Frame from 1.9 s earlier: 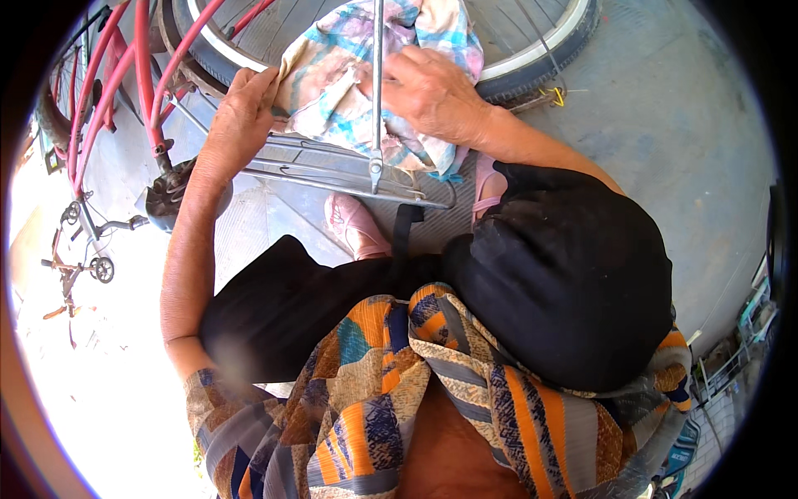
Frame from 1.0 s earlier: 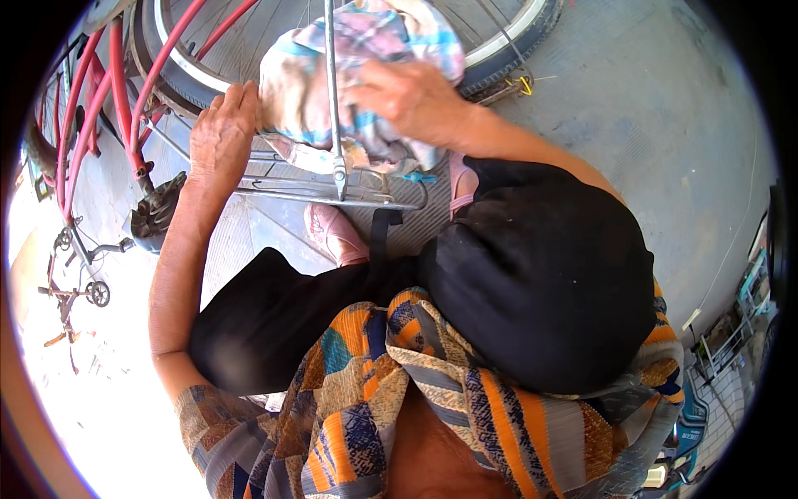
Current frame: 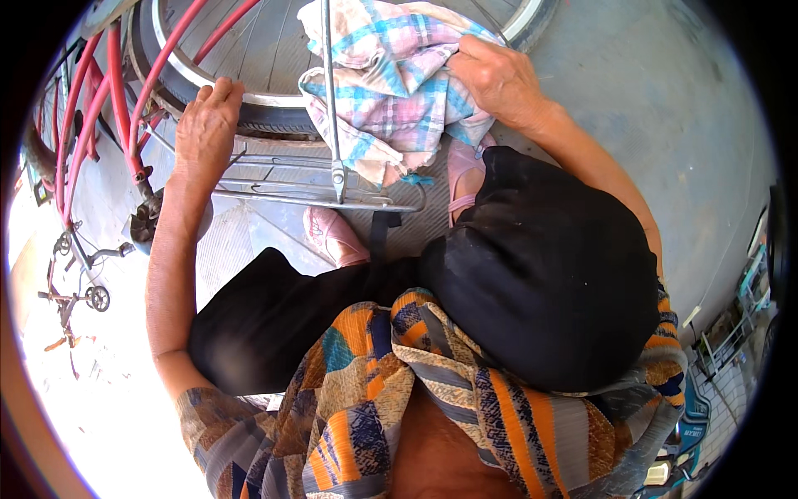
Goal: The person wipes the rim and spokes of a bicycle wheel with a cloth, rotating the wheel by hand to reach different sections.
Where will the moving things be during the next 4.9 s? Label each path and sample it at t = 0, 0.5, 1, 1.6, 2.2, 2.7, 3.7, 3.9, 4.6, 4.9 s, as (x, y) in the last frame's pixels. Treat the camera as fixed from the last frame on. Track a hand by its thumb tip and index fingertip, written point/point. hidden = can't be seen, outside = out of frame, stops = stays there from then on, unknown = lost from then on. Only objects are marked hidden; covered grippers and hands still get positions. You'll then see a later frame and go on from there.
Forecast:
pink and blue plaid cloth: (389, 87) (379, 80) (484, 33) (330, 23) (317, 13) outside (333, 43) (327, 70) (351, 93) (360, 47)
left hand: (224, 111)/(235, 88) (244, 133)/(255, 90) (281, 128)/(273, 112) (336, 180)/(337, 170) (308, 194)/(289, 164) (309, 196)/(286, 156) (304, 192)/(282, 157) stops
right hand: (461, 70)/(466, 73) (454, 73)/(453, 75) outside (311, 115)/(306, 101) (340, 112)/(344, 99) outside (342, 140)/(331, 130) (336, 134)/(327, 118) (323, 94)/(330, 80) (326, 40)/(319, 29)

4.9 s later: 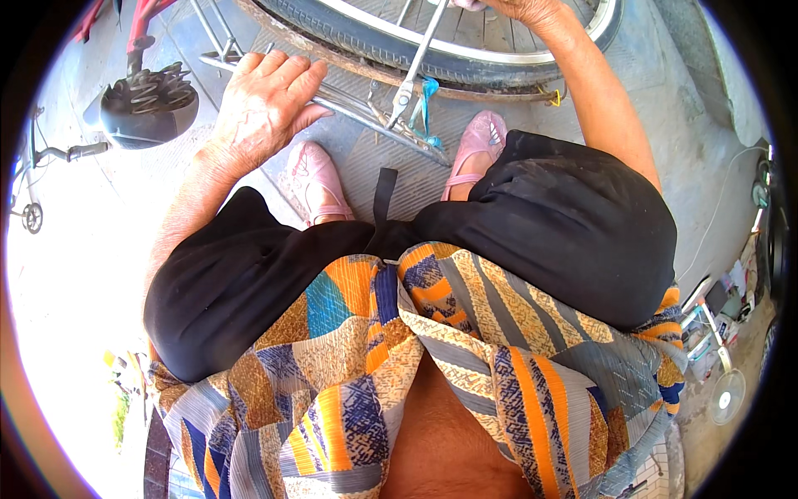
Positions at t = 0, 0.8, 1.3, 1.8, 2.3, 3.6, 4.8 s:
pink and blue plaid cloth: (469, 4) outside outside outside outside (459, 6) outside
left hand: (321, 111)/(322, 63) (343, 144)/(360, 108) (343, 141)/(362, 106) (341, 137)/(362, 102) (341, 134)/(364, 102) (333, 128)/(356, 96) outside
right hand: outside outside outside outside outside outside (464, 13)/(457, 6)

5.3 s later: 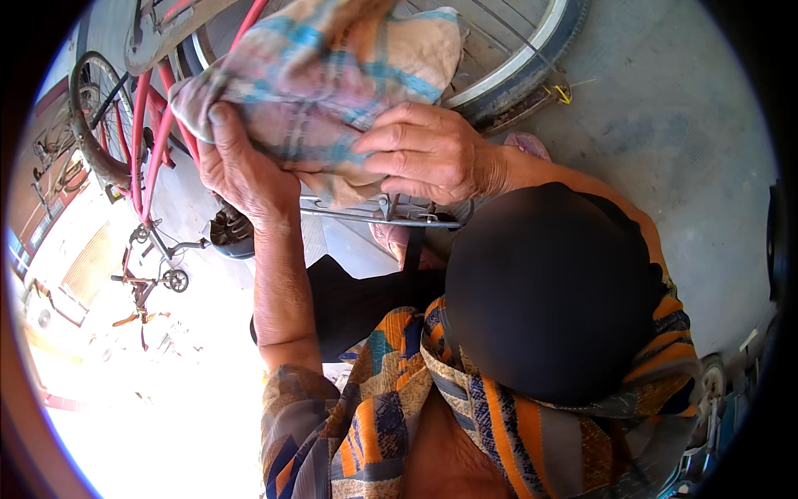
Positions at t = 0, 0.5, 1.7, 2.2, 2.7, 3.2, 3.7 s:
pink and blue plaid cloth: (318, 90) (362, 58) (354, 16) (379, 106) (360, 38) (388, 121) (377, 98)
left hand: (213, 103)/(218, 80) (355, 79)/(320, 63) outside (348, 103)/(364, 102) outside (338, 87)/(362, 89) (330, 60)/(362, 62)
right hand: (385, 181)/(371, 164) (458, 93)/(456, 81) (454, 82)/(452, 76) (444, 80)/(438, 72) (461, 84)/(456, 76) (455, 84)/(454, 76) (465, 81)/(462, 72)

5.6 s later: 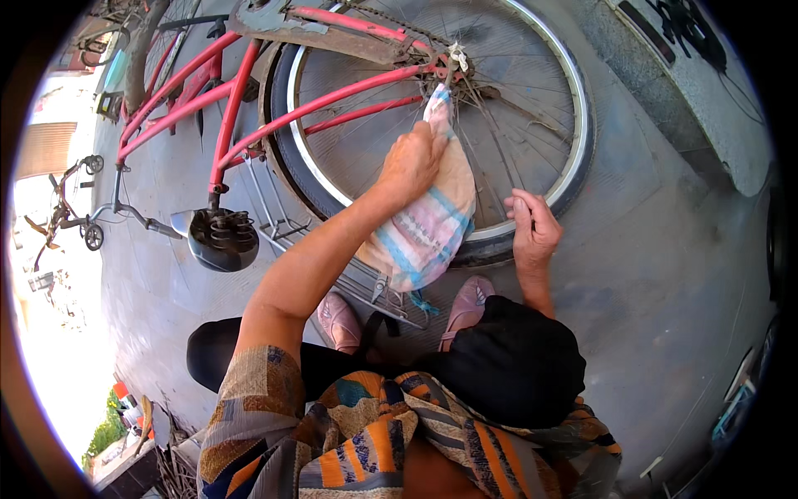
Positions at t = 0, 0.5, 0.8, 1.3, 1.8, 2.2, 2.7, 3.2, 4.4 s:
pink and blue plaid cloth: (426, 206) (429, 235) (436, 177) (479, 170) (508, 177) (501, 177) (500, 172) (493, 192) (477, 153)
left hand: (442, 141)/(424, 145) (421, 214)/(405, 208) (445, 113)/(427, 122) (459, 141)/(463, 118) (495, 169)/(519, 158) (496, 183)/(515, 172) (499, 170)/(508, 163) (523, 241)/(527, 233) (423, 162)/(417, 144)
right hand: (517, 200)/(515, 192) (515, 198)/(515, 191) (521, 197)/(518, 188) (551, 208)/(544, 199) (555, 214)/(550, 204) (564, 211)/(559, 200) (588, 218)/(587, 206) (588, 208)/(585, 197) (490, 175)/(504, 155)

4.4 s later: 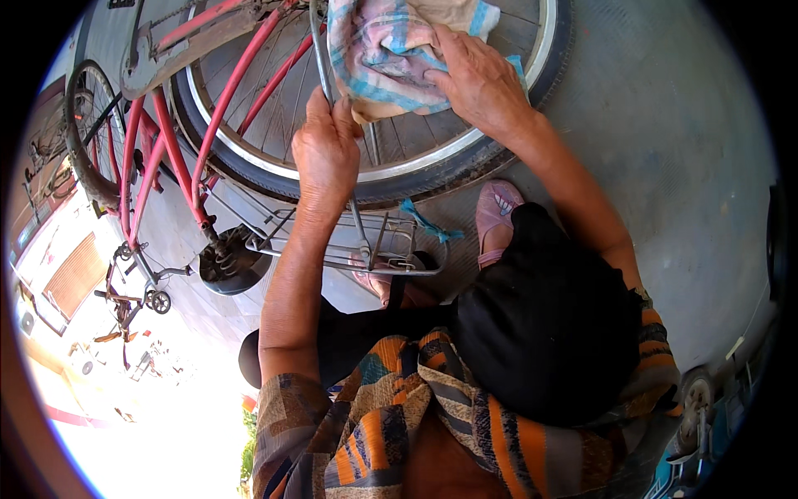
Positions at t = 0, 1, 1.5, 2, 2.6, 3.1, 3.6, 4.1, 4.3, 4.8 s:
pink and blue plaid cloth: (401, 52) (379, 47) (421, 62) (437, 76) (416, 61) (494, 24) (483, 21) (408, 23) (402, 36) (408, 129)
left hand: (343, 100)/(330, 83) (344, 97)/(345, 94) (347, 96)/(348, 94) (344, 97)/(347, 98) (355, 97)/(349, 111) (361, 110)/(355, 110) (312, 222)/(309, 201) (287, 185)/(281, 169) (284, 153)/(283, 135) (306, 108)/(315, 94)
right hand: (434, 67)/(437, 36) (393, 30)/(404, 9) (447, 59)/(454, 48) (491, 91)/(496, 82) (468, 65)/(470, 55) (540, 41)/(540, 20) (538, 28)/(529, 10) (450, 7)/outside (449, 1)/outside (458, 140)/(460, 88)

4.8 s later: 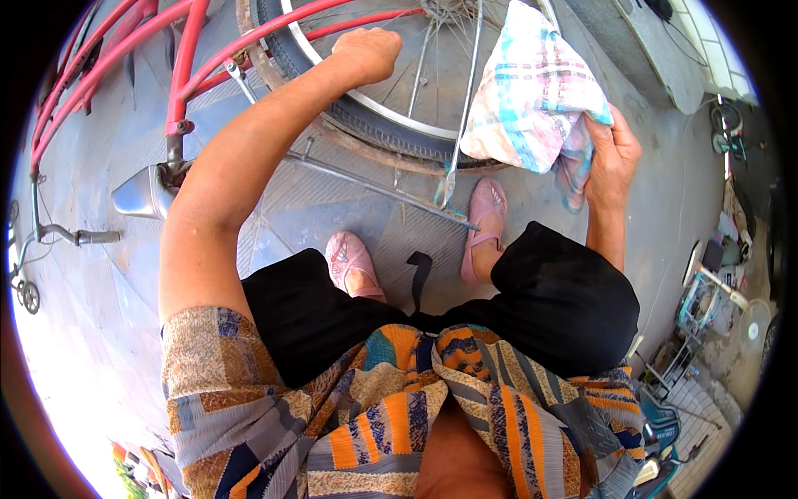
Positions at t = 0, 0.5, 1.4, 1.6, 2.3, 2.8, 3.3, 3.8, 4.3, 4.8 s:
pink and blue plaid cloth: (536, 100) (558, 125) (475, 77) (438, 64) (412, 75) (409, 78) (414, 84) (420, 93) (399, 92) (400, 93)
left hand: (376, 59)/(381, 55) (393, 64)/(396, 64) (353, 73)/(357, 47) (357, 91)/(353, 72) unknown
right hand: (590, 111)/(584, 93) (608, 133)/(598, 119) (528, 51)/(517, 32) (466, 43)/(452, 27) (427, 82)/(417, 73) (434, 89)/(422, 71) (446, 94)/(432, 72) (447, 87)/(432, 68) (441, 87)/(424, 73) (434, 87)/(418, 69)

